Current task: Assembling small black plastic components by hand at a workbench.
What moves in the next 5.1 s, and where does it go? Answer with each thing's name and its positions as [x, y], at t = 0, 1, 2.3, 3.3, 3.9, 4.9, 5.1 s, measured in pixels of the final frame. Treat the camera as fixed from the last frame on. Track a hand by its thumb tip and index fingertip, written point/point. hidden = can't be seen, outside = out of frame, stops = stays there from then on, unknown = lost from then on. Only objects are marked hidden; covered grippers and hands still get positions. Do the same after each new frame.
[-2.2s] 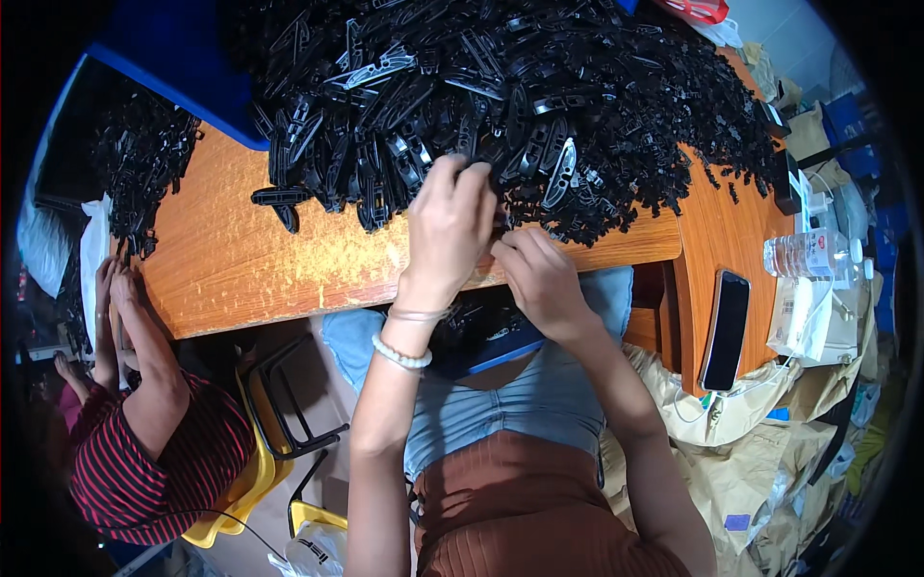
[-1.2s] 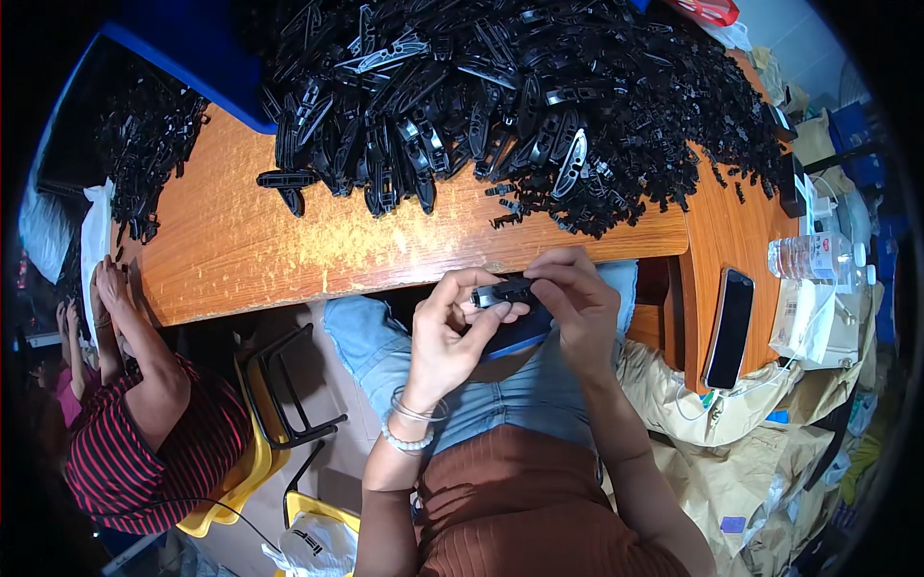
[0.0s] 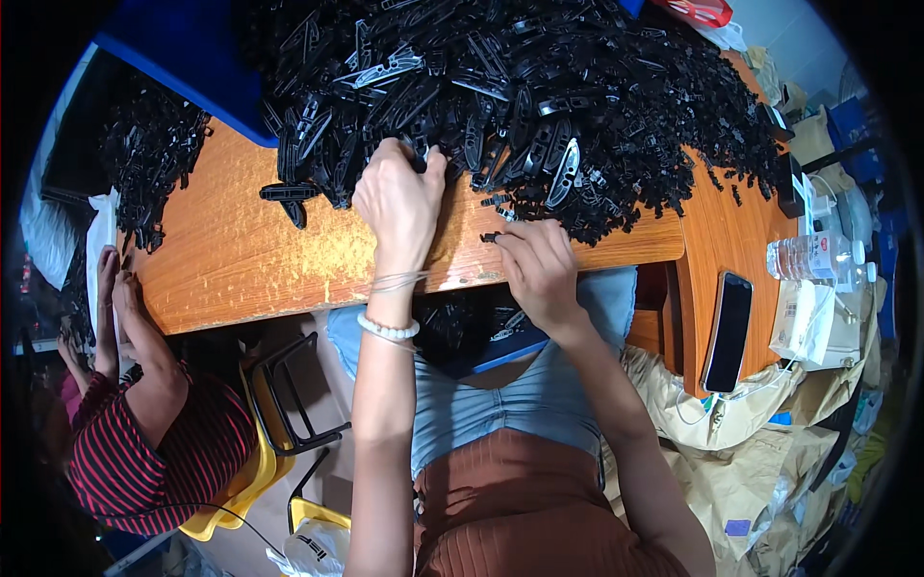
long black plastic shell: [419, 153] [485, 301] hidden hidden hidden hidden hidden
long black plastic shell: hidden hidden [442, 206] [487, 295] hidden hidden hidden
long black plastic shell: hidden hidden hidden hidden hidden [469, 259] [489, 279]
small black plastic clip: [491, 237] [500, 295] hidden hidden hidden hidden hidden
small black plastic clip: hidden hidden [512, 220] [497, 287] hidden hidden hidden
small black plastic clip: hidden hidden hidden [510, 219] [510, 219] [501, 258] [499, 270]
left hand: [436, 152]/[409, 162] [497, 311]/[491, 287] [433, 208]/[416, 201] [488, 308]/[485, 284] [471, 332]/[481, 298] [458, 279]/[442, 261] [489, 309]/[471, 272]
right hand: [509, 246]/[506, 235] [525, 302]/[514, 288] [534, 233]/[535, 225] [517, 284]/[520, 280] [507, 299]/[502, 280] [519, 267]/[511, 254] [514, 276]/[509, 263]

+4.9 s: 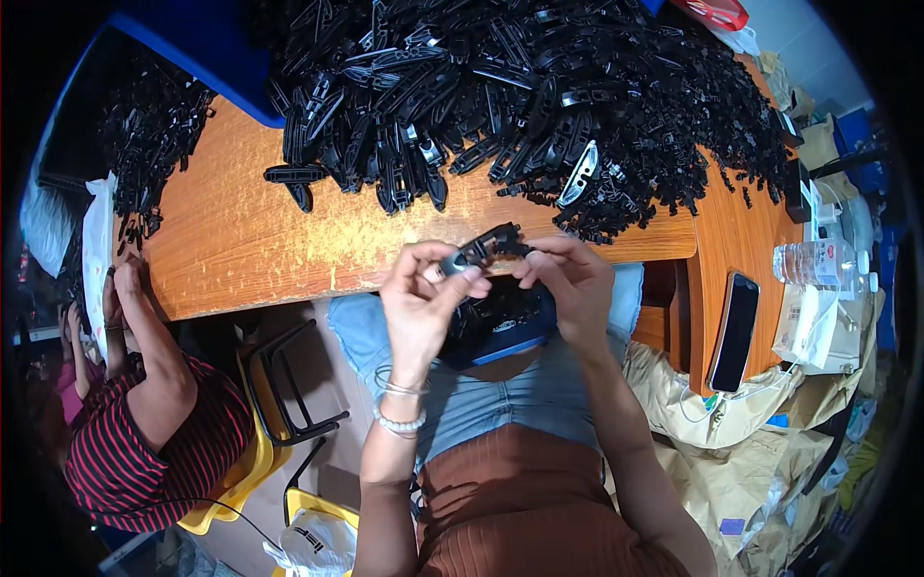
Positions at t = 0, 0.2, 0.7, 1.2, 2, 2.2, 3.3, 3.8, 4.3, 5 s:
long black plastic shell: [481, 250] [502, 271] [492, 285] [493, 295] hidden hidden hidden hidden hidden hidden
long black plastic shell: [579, 173] [579, 173] [579, 173] [579, 173] [580, 170] [544, 181] [498, 244] [501, 273] hidden hidden
small black plastic clip: [515, 250] [513, 262] [505, 281] hidden hidden hidden hidden hidden hidden hidden
small black plastic clip: hidden hidden hidden hidden hidden [550, 235] [558, 219] [526, 261] hidden hidden
left hand: [469, 271]/[453, 251] [501, 302]/[484, 264] [495, 296]/[484, 271] [495, 304]/[484, 285] [575, 194]/[562, 161] [537, 203]/[524, 171] [499, 263]/[492, 230] [510, 284]/[507, 258] [483, 334]/[496, 314] [503, 182]/[490, 169]
right hand: [533, 260]/[525, 246] [528, 268]/[522, 255] [534, 282]/[528, 275] [519, 309]/[513, 286] [583, 241]/[582, 228] [566, 246]/[564, 230] [572, 217]/[559, 198] [541, 273]/[538, 263] [527, 321]/[520, 309] [569, 206]/[575, 200]

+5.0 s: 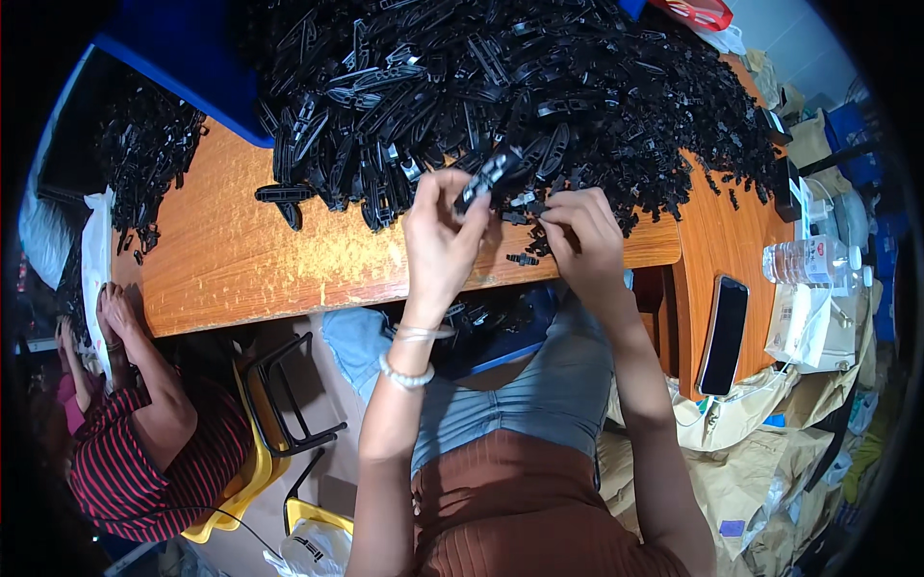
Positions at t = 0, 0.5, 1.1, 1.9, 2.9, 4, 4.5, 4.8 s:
long black plastic shell: [487, 179] [492, 287] [484, 296] hidden hidden hidden hidden hidden
long black plastic shell: hidden hidden hidden hidden hidden hidden [410, 110] [460, 250]
small black plastic clip: [536, 209] [503, 267] [501, 288] hidden hidden hidden hidden hidden
small black plastic clip: hidden hidden hidden hidden hidden [490, 205] [504, 210] [513, 227]
left hand: [481, 197]/[468, 185] [495, 287]/[483, 254] [496, 305]/[490, 285] [519, 175]/[507, 157] [476, 274]/[474, 251] [402, 163]/[380, 160] [405, 125]/[385, 120] [456, 264]/[447, 240]
right hand: [548, 218]/[553, 213] [524, 275]/[521, 256] [523, 302]/[514, 286] [523, 220]/[525, 214] [516, 270]/[509, 258] [508, 207]/[509, 202] [517, 209]/[518, 202] [522, 245]/[515, 218]

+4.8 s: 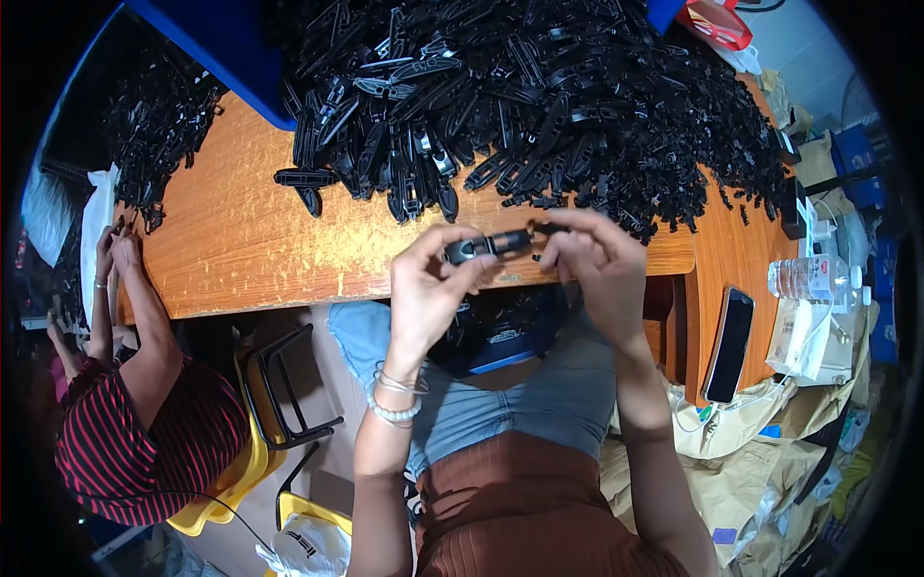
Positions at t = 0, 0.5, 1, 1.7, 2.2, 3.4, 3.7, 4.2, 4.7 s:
long black plastic shell: [488, 247] [494, 286] hidden hidden hidden hidden hidden hidden hidden
long black plastic shell: hidden hidden hidden hidden hidden hidden [410, 159] [502, 259] [493, 298]
small black plastic clip: [544, 228] [511, 278] hidden hidden hidden hidden hidden hidden hidden
small black plastic clip: hidden hidden hidden hidden hidden hidden [515, 216] [522, 253] [508, 288]
left hand: [483, 261]/[475, 236] [504, 297]/[500, 274] [481, 334]/[485, 322] [568, 163]/[551, 151] [527, 272]/[503, 223] [429, 171]/[418, 166] [416, 148]/[394, 160] [503, 301]/[486, 269] [503, 310]/[494, 281]
right hand: [552, 246]/[547, 219] [534, 285]/[530, 268] [551, 245]/[550, 228] [568, 214]/[573, 201] [554, 258]/[548, 244] [518, 208]/[516, 198] [520, 206]/[515, 194] [528, 266]/[522, 250] [528, 292]/[527, 282]

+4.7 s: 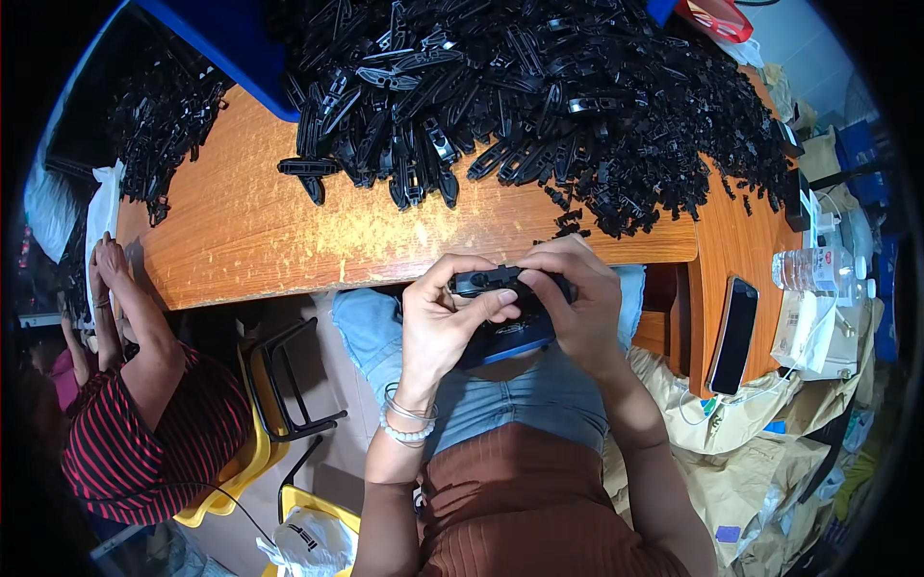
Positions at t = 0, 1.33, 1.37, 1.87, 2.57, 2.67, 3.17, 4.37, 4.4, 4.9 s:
long black plastic shell: hidden hidden hidden [439, 205] [500, 275] [503, 284] [498, 284] hidden hidden hidden
long black plastic shell: hidden hidden hidden hidden [440, 178] [440, 178] [440, 178] [494, 260] [495, 264] [497, 302]
small black plastic clip: hidden [553, 193] [554, 193] [552, 214] [522, 264] [519, 271] hidden hidden hidden hidden
small black plastic clip: hidden hidden hidden hidden hidden hidden [546, 245] [525, 270] [525, 269] [503, 287]
left hand: [503, 295]/[493, 265] [443, 206]/[426, 203] [440, 187]/[415, 182] [445, 214]/[432, 200] [517, 284]/[498, 235] [521, 305]/[507, 258] [506, 299]/[505, 274] [479, 283]/[479, 255] [483, 289]/[480, 259] [511, 311]/[494, 256]
right hand: [527, 277]/[526, 266] [554, 217]/[560, 211] [551, 204]/[558, 198] [562, 210]/[548, 193] [545, 265]/[537, 253] [543, 271]/[536, 260] [529, 297]/[530, 272] [541, 265]/[530, 249] [541, 268]/[531, 252] [529, 292]/[521, 280]

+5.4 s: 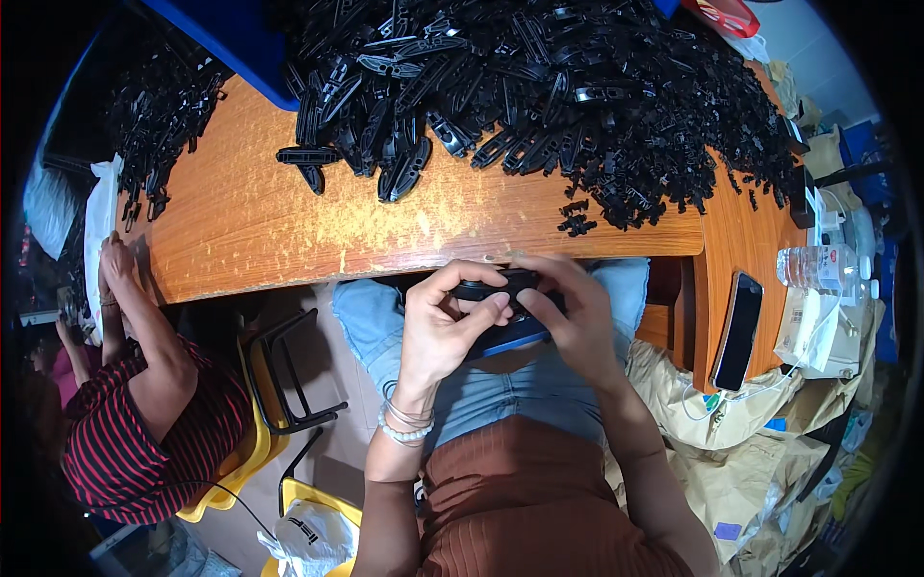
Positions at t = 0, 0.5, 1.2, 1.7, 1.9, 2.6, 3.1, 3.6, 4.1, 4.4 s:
long black plastic shell: [411, 167] [411, 167] [454, 205] [510, 286] [509, 285] hidden hidden hidden hidden hidden
long black plastic shell: hidden hidden hidden hidden hidden hidden hidden [510, 254] [516, 277] [521, 286]
small black plastic clip: hidden hidden [573, 233] [530, 277] [530, 277] hidden hidden hidden hidden hidden
small black plastic clip: hidden hidden hidden [570, 221] [570, 221] [570, 221] [562, 234] [539, 246] [544, 255] [539, 257]
left hand: [501, 300]/[500, 276] [434, 217]/[417, 210] [436, 222]/[443, 207] [513, 298]/[511, 268] [517, 299]/[516, 271] [517, 184]/[511, 171] [515, 179]/[507, 172] [517, 266]/[516, 240] [519, 284]/[521, 261] [499, 273]/[515, 251]
right hand: [524, 299]/[519, 273] [562, 275]/[559, 260] [578, 243]/[572, 226] [556, 282]/[554, 267] [553, 284]/[553, 266] [563, 276]/[561, 266] [565, 237]/[562, 222] [561, 262]/[556, 249] stops

